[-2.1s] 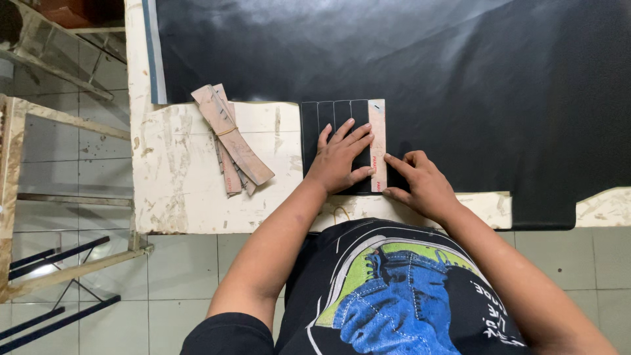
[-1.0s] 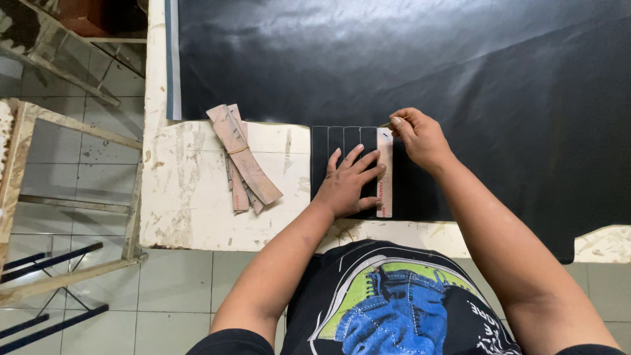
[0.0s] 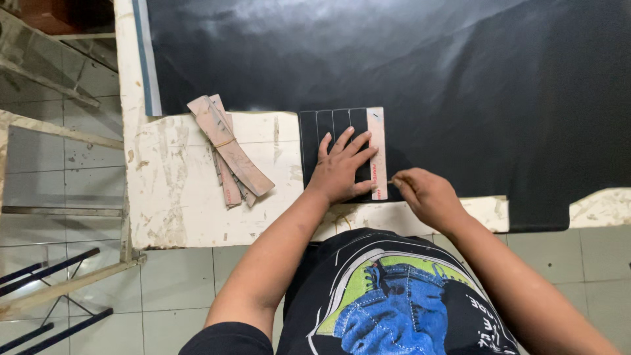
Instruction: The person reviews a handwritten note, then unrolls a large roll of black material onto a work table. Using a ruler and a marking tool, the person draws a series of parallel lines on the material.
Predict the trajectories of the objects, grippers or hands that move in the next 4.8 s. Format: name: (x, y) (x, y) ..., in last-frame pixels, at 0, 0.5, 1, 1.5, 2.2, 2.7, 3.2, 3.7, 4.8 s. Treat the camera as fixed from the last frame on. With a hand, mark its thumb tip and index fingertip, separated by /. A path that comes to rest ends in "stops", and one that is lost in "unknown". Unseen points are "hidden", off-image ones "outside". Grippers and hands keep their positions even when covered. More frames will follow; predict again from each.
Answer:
thin marking tool: (391, 181) (391, 198) (381, 198) hidden hidden hidden hidden (392, 105) (399, 108)
left hand: (375, 186)/(375, 149) (372, 185)/(374, 146) (372, 184)/(374, 145) (369, 180)/(371, 140) (378, 176)/(376, 135) (379, 177)/(377, 137) (380, 179)/(379, 140) (381, 184)/(384, 148) (384, 187)/(386, 151)
right hand: (396, 185)/(396, 179) (399, 203)/(398, 197) (388, 205)/(385, 199) (411, 185)/(410, 182) (391, 191)/(392, 164) (390, 193)/(393, 166) (402, 172)/(400, 160) (401, 95)/(395, 97) (404, 102)/(407, 101)

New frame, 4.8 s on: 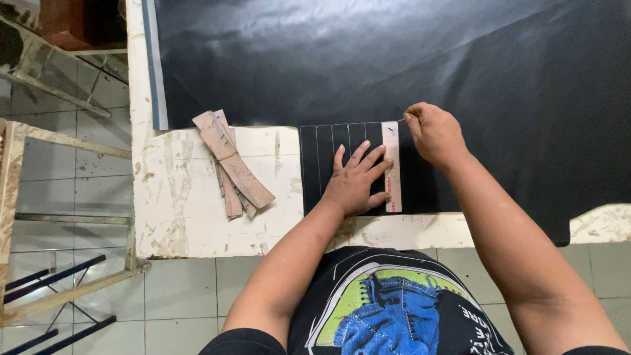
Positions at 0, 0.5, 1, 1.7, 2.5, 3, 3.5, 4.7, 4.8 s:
cardboard ruler strip with red print: (392, 167) (391, 166) (387, 165) (382, 160) (380, 160) (380, 159) (413, 175) (385, 157) (386, 159)
thin marking tool: (402, 120) (401, 145) (400, 202) (396, 171) (390, 207) hidden hidden hidden hidden
left hand: (387, 198)/(390, 163) (386, 198)/(389, 162) (382, 197)/(385, 160) (378, 192)/(380, 156) (375, 192)/(379, 155) (376, 190)/(374, 146) (363, 178)/(362, 142) (378, 190)/(380, 149) (378, 192)/(380, 150)
right hand: (407, 114)/(410, 113) (404, 147)/(407, 144) (405, 206)/(407, 201) (401, 176)/(402, 172) (395, 214)/(395, 208) (401, 197)/(402, 194) (414, 178)/(419, 168) (393, 198)/(395, 163) (394, 199)/(395, 163)

